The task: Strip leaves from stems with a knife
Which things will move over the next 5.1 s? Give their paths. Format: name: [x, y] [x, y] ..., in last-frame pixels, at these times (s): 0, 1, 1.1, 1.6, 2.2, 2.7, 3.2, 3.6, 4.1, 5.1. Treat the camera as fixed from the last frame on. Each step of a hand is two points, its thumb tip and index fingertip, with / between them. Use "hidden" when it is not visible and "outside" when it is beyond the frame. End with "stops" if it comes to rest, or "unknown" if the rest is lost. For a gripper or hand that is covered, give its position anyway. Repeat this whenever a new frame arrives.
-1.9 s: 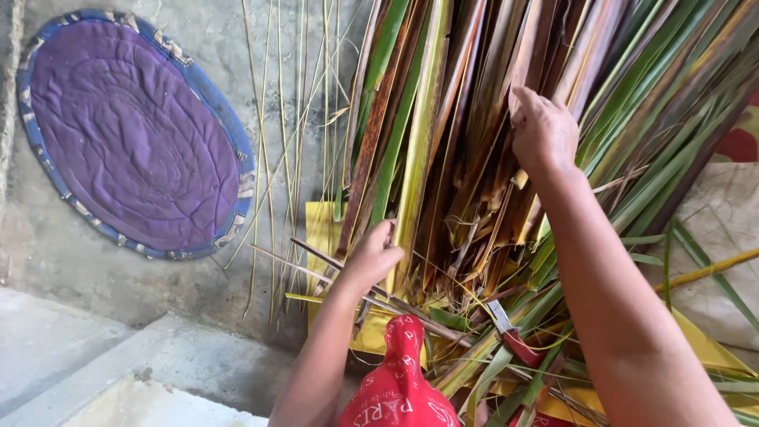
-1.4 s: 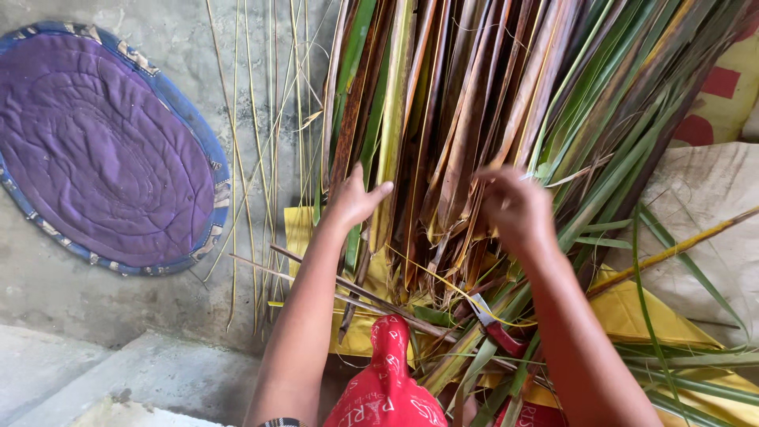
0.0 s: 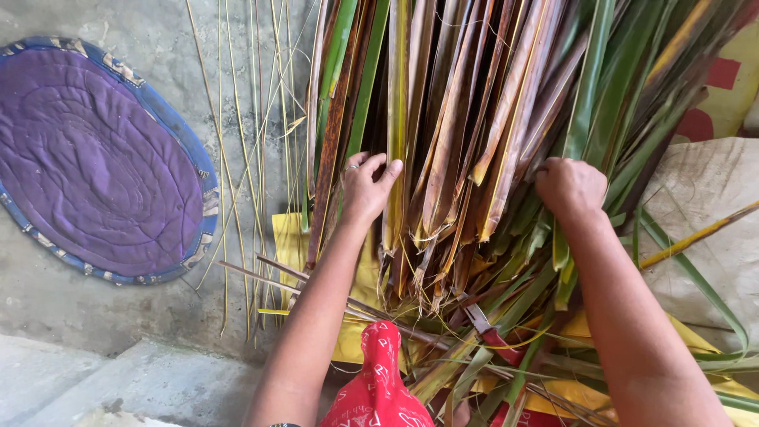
bundle of broad reddish-brown palm leaves: [468, 125] [502, 119] [499, 120] [511, 118] [490, 124] [480, 129] [550, 126] [535, 114] [531, 195] [226, 183]
left hand: [402, 165]/[387, 160] [474, 182]/[447, 161] [458, 171]/[427, 147] [526, 214]/[466, 170] [487, 204]/[438, 175] [455, 194]/[397, 160] [572, 248]/[507, 162] [526, 242]/[461, 163] [491, 262]/[476, 191] [237, 373]/[120, 355]
right hand: [541, 173]/[541, 171] [501, 166]/[515, 167] [522, 162]/[519, 170] [520, 168]/[517, 163] [510, 166]/[509, 169] [466, 172]/[476, 161] [507, 182]/[487, 181] [528, 226]/[514, 217] [511, 249]/[510, 205] [253, 363]/[231, 293]

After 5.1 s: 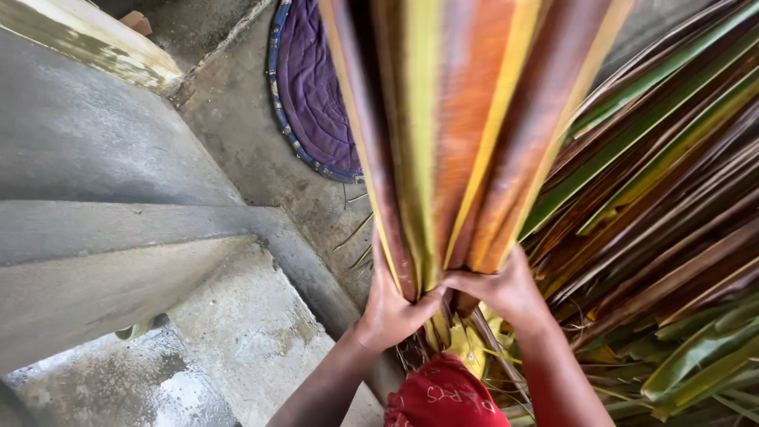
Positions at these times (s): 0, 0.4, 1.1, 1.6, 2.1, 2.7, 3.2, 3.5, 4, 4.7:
bundle of broad reddish-brown palm leaves: [457, 142] [299, 128] [284, 120] [308, 141] stops
bundle of dark brown palm leaves: hidden hidden [673, 251] [673, 251] [673, 251] [677, 245] [673, 253] [688, 271] [729, 291] [708, 283]
left hand: [442, 290]/[380, 214] [380, 272]/[310, 233] [377, 211]/[380, 182] [415, 200]/[413, 194] [553, 203]/[583, 188] [597, 268]/[601, 238] [593, 261]/[605, 246] [620, 325]/[626, 311] [593, 270]/[594, 231] [640, 335]/[646, 295]
right hand: [439, 292]/[462, 228] [374, 266]/[372, 194] [362, 277]/[375, 251] [504, 287]/[492, 270] [725, 301]/[740, 286] [682, 302]/[702, 300] [692, 289]/[692, 284] [655, 270]/[705, 270] [676, 307]/[712, 296] [656, 284]/[675, 276]

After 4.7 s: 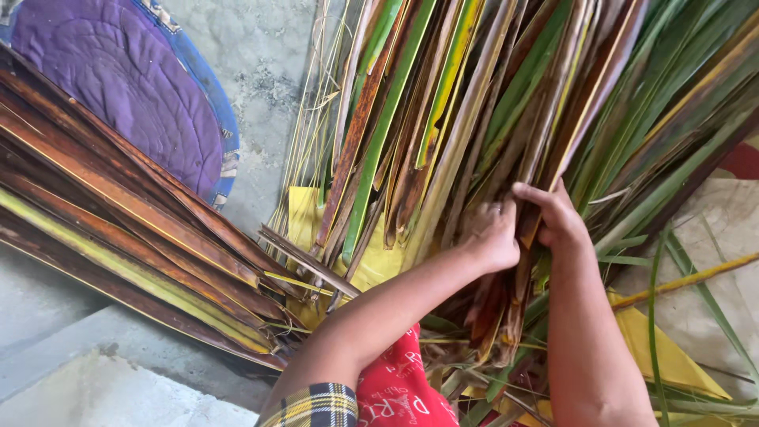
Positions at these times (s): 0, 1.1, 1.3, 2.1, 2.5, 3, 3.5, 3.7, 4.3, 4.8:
bundle of dark brown palm leaves: [551, 160] [570, 176] [592, 189] [268, 180] [24, 313] outside outside outside [83, 269] [83, 277]
narrow greyish-brown palm leaf: hidden [589, 102] [569, 105] [367, 120] [367, 120] [367, 120] [367, 120] [367, 120] [380, 106] [384, 104]
left hand: [517, 240]/[510, 197] [509, 265]/[512, 247] [528, 281]/[530, 275] [334, 195]/[311, 208] [82, 291]/[49, 274] outside outside [16, 375]/outside [139, 247]/[101, 232] [260, 251]/[262, 253]
right hand: [511, 184]/[530, 164] [550, 239]/[546, 228] [560, 247]/[553, 231] [392, 310]/[377, 249] [438, 276]/[433, 241] [325, 312]/[305, 302] [281, 310]/[263, 311] [346, 212]/[341, 200] [380, 207]/[385, 209] [392, 238]/[390, 231]

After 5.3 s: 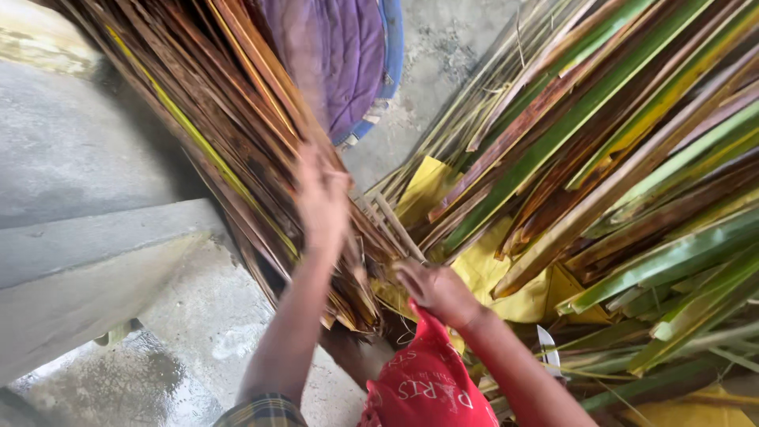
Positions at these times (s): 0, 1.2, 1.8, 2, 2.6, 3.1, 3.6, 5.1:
bunch of green, yellow and brown palm leaves: [587, 125] [609, 117] [651, 124] [705, 169] [597, 171] stops
orange-brown palm leaf: hidden [584, 29] [584, 29] [584, 29] [584, 29] [632, 37] [664, 141] [312, 302]
thin pale leaf strip: hidden hidden outside outside outside outside outside [742, 276]
left hand: [344, 171]/[314, 144] [525, 190]/[524, 181] [563, 179]/[536, 152] [590, 226]/[569, 196] [513, 101]/[526, 84] [538, 94]/[538, 85] [549, 239]/[547, 226] outside
right hand: [400, 277]/[396, 266] [512, 279]/[505, 268] [554, 265]/[549, 254] [591, 248]/[592, 237] [595, 199]/[585, 187] [653, 297]/[659, 279] [673, 358]/[691, 328] outside/[569, 413]

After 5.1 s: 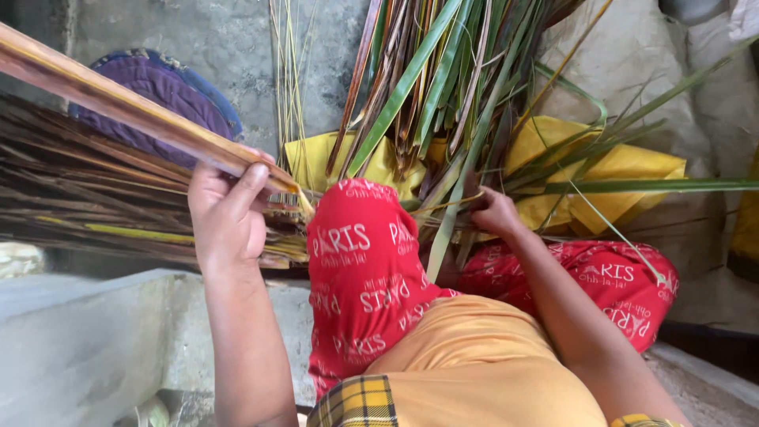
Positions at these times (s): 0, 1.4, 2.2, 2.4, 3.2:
red-handled knife: hidden [529, 217] [520, 218] [518, 207] [593, 210]
orange-brown palm leaf: [142, 113] [393, 215] [387, 221] [383, 209] [383, 209]
slender brown palm leaf: hidden hidden [561, 72] [552, 67] [375, 126]
left hand: [260, 164]/[246, 152] [450, 156]/[443, 147] [489, 181]/[502, 168] [494, 178]/[499, 171] [546, 163]/[540, 155]
right hand: [471, 218]/[470, 202] [516, 251]/[517, 238] [509, 254]/[507, 240] [510, 231]/[515, 223] [572, 209]/[584, 202]

